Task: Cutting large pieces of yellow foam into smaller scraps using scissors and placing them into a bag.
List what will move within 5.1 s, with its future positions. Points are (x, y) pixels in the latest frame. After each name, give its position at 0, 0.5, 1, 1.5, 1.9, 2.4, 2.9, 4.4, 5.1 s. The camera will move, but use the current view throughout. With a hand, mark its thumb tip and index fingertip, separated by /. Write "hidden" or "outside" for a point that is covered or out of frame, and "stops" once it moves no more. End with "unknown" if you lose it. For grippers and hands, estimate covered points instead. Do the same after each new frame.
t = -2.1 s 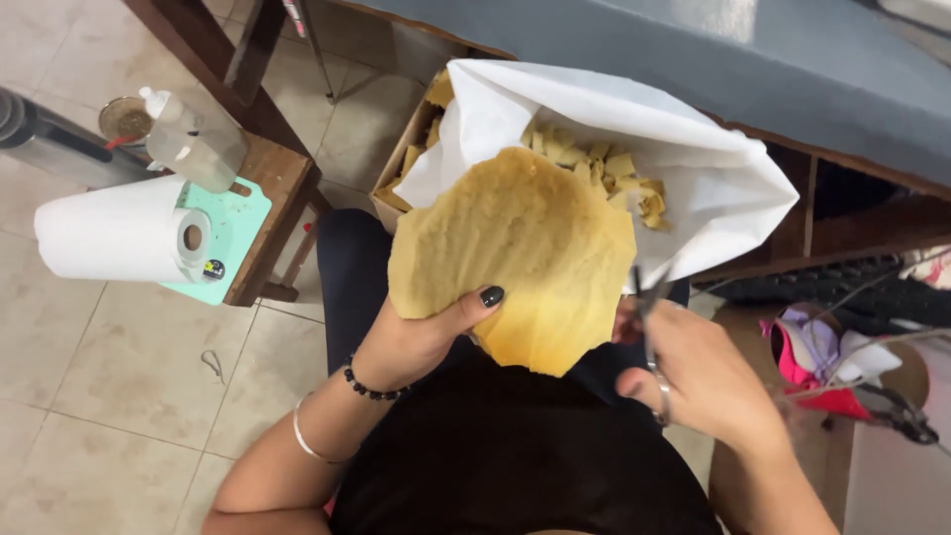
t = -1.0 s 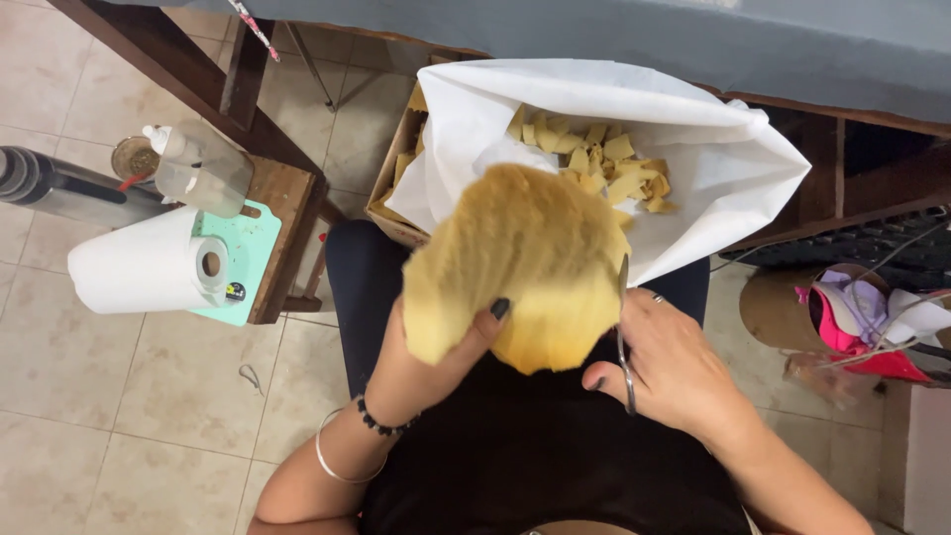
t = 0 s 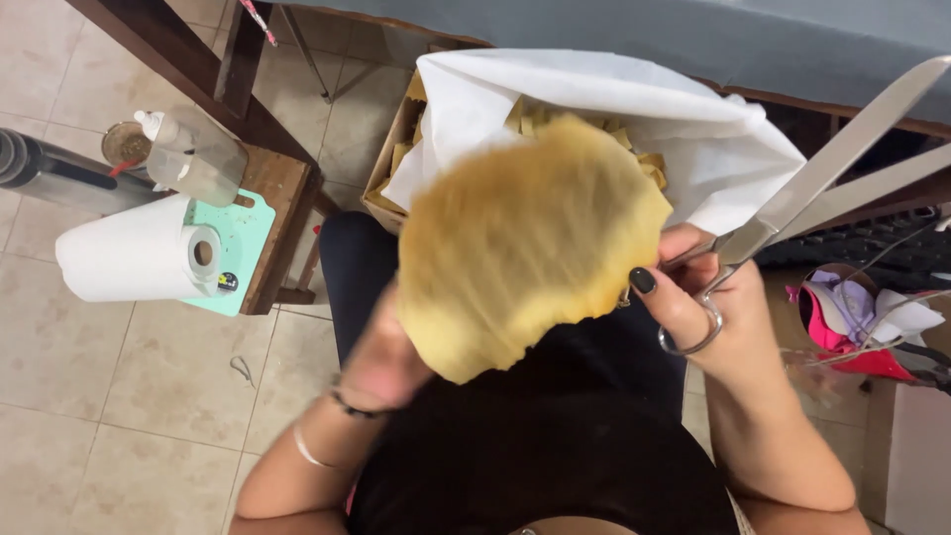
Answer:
large yellow foam sheet: (528, 245) (537, 312) (547, 296) (539, 290) (548, 309) (542, 304) (543, 321) (544, 307) (539, 291)
metal scissors: (755, 235) (698, 293) (654, 274) (687, 259) (668, 265) (668, 265) (657, 273) (659, 276) (665, 275)
left hand: (473, 393)/(488, 278) (514, 280)/(536, 218) (548, 230)/(578, 183) (564, 236)/(567, 199) (576, 242)/(587, 235) (550, 237)/(560, 218) (568, 259)/(581, 263) (561, 252)/(571, 235) (541, 247)/(544, 206)
right hand: (633, 270)/(636, 261) (670, 374)/(655, 318) (636, 333)/(672, 317) (674, 329)/(716, 293) (658, 327)/(701, 279) (659, 327)/(699, 318) (663, 348)/(688, 277) (653, 336)/(700, 309) (666, 354)/(699, 294)

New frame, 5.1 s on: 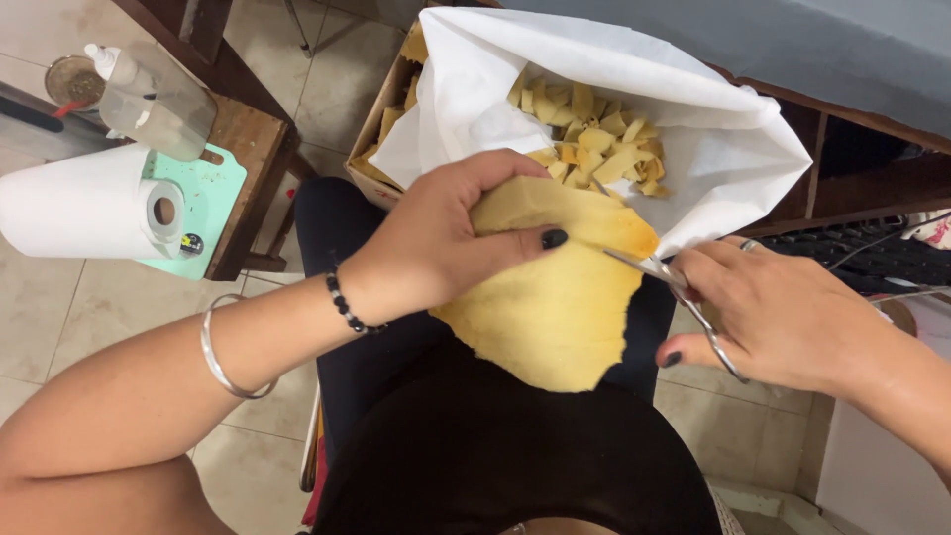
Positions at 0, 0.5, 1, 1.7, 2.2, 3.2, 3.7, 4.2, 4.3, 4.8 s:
large yellow foam sheet: (547, 285) (552, 289) (556, 278) (562, 289) (558, 278) (578, 293) (561, 304) (565, 297) (560, 291) (564, 335)
metal scissors: (663, 272) (657, 268) (667, 273) (649, 276) (663, 260) (736, 242) (655, 273) (666, 260) (683, 252) (654, 274)
left hand: (554, 239)/(557, 194) (561, 240)/(548, 206) (555, 248)/(523, 212) (587, 264)/(588, 241) (584, 238)/(584, 226) (587, 330)/(576, 145) (588, 250)/(593, 213) (594, 231)/(589, 210) (593, 235)/(588, 208) (601, 271)/(612, 265)
right hand: (659, 353)/(693, 293) (653, 333)/(681, 322) (672, 358)/(697, 298) (649, 353)/(669, 292) (657, 322)/(690, 321) (639, 298)/(624, 246) (640, 356)/(686, 302) (656, 321)/(688, 319) (672, 315)/(694, 325) (657, 351)/(687, 295)

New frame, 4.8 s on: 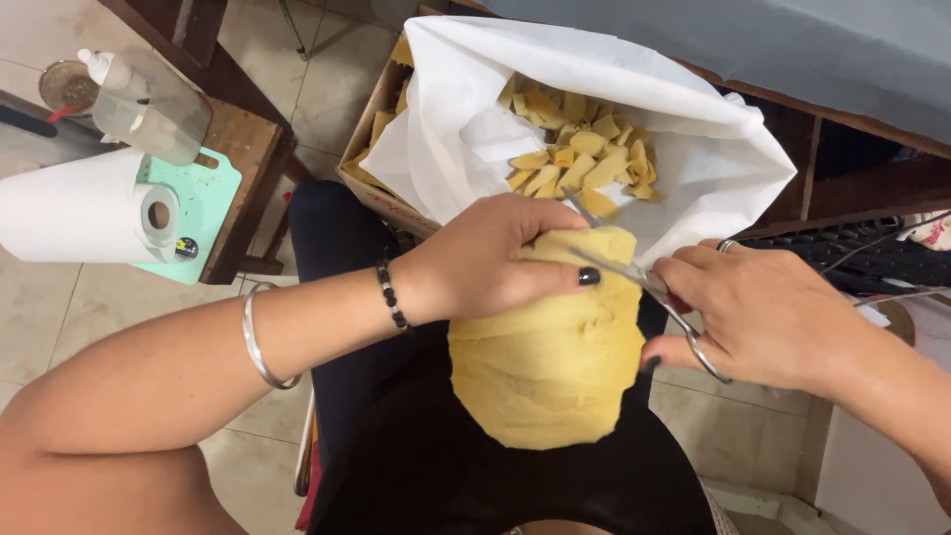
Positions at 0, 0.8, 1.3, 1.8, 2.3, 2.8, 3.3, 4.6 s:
large yellow foam sheet: (547, 339) (547, 304) (567, 311) (538, 317) (552, 323) (518, 285) (535, 304) (533, 288)
metal scissors: (642, 276) (668, 282) (650, 281) (660, 274) (654, 282) (678, 248) (657, 271) (662, 260)
left hand: (583, 274)/(595, 268) (573, 250)/(575, 229) (579, 245)/(576, 234) (575, 269)/(587, 262) (585, 262)/(578, 253) (509, 245)/(528, 186) (548, 250)/(570, 214) (556, 254)/(559, 222)
right hand: (644, 353)/(676, 297) (669, 366)/(698, 328) (643, 341)/(667, 325) (675, 361)/(703, 313) (647, 338)/(672, 306) (671, 319)/(708, 321) (651, 342)/(685, 306) (656, 328)/(686, 326)

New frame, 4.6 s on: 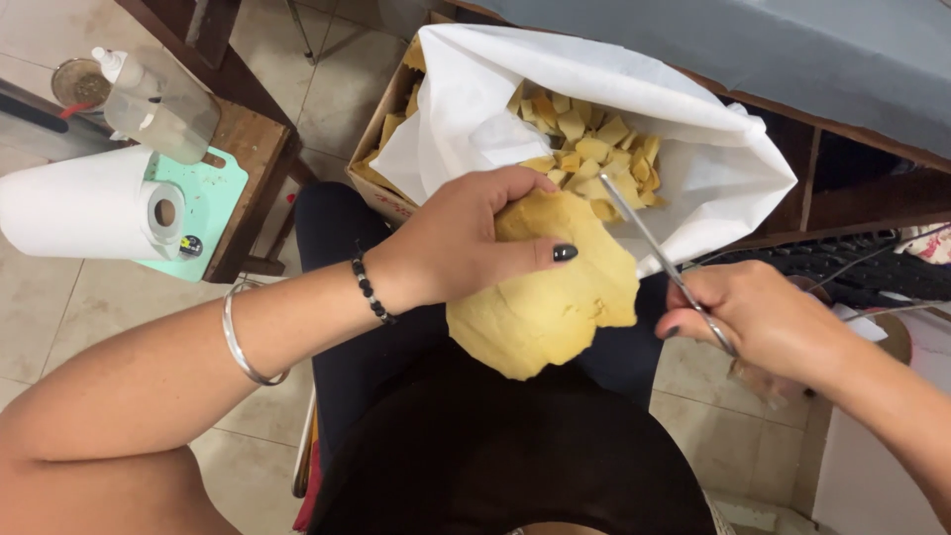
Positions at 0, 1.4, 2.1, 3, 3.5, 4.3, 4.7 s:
large yellow foam sheet: (544, 285) (561, 301) (560, 271) (561, 282) (570, 303) (567, 311) (567, 284)
metal scissors: (667, 265) (649, 267) (661, 263) (661, 273) (644, 272) (637, 276) (654, 261)
left hand: (567, 252)/(569, 222) (584, 260)/(535, 262) (555, 246)/(562, 202) (560, 240)/(557, 210) (592, 260)/(597, 245) (599, 284)/(590, 221) (567, 261)/(564, 215)
right hand: (660, 331)/(690, 330) (642, 346)/(678, 283) (653, 324)/(689, 324) (651, 338)/(677, 339) (634, 350)/(670, 298) (641, 357)/(673, 291) (648, 326)/(663, 335)

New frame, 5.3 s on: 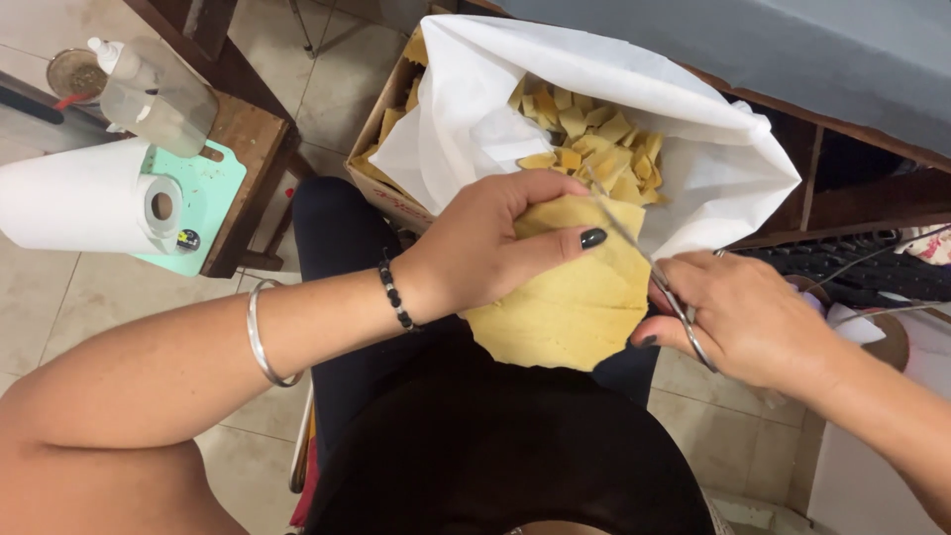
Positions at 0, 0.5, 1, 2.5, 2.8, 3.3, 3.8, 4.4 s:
large yellow foam sheet: (562, 282) (528, 274) (560, 295) (565, 246) (638, 237) (588, 295) (547, 268) (552, 261)
metal scissors: (657, 273) (663, 268) (656, 281) (773, 266) (777, 257) (751, 301) (666, 321) (683, 280)
left hand: (592, 238)/(599, 218) (545, 225)/(552, 195) (585, 237)/(583, 232) (563, 254)/(585, 182) (632, 350)/(644, 346) (550, 343)/(545, 225) (530, 301)/(508, 214) (533, 288)/(510, 195)
right hand: (641, 338)/(676, 309) (657, 337)/(688, 331) (638, 341)/(678, 307) (812, 347)/(722, 303) (724, 283)/(674, 228) (633, 312)/(662, 264) (633, 390)/(643, 336) (665, 333)/(698, 336)

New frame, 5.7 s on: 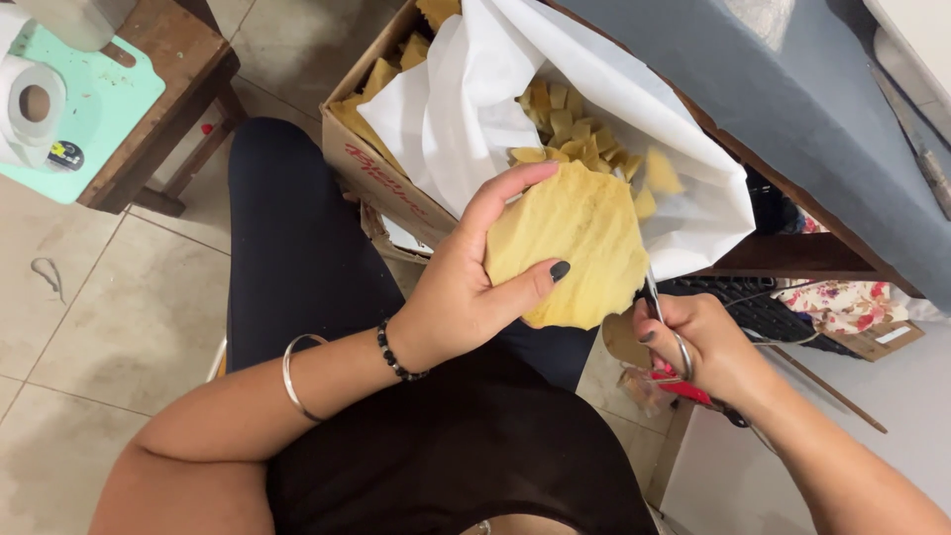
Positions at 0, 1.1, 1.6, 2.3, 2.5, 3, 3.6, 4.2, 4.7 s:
large yellow foam sheet: (568, 245) (569, 262) (587, 267) (590, 293) (586, 276) (587, 283) (582, 262) (584, 265) (580, 246)
metal scissors: (652, 297) (668, 281) (656, 284) (657, 280) (652, 278) (662, 281) (653, 276) stops
left hand: (557, 266)/(553, 172) (558, 263)/(559, 195) (578, 262)/(589, 189) (567, 256)/(603, 212) (565, 247)/(590, 192) (582, 247)/(600, 205) (576, 238)/(567, 186) (610, 228)/(583, 181) (587, 233)/(591, 173)
right hand: (638, 325)/(658, 351) (666, 339)/(679, 339) (639, 329)/(670, 325) (645, 342)/(673, 311) (638, 329)/(655, 320) (659, 349)/(689, 307) (637, 321)/(665, 330) (644, 331)/(674, 303) (639, 316)/(645, 334)

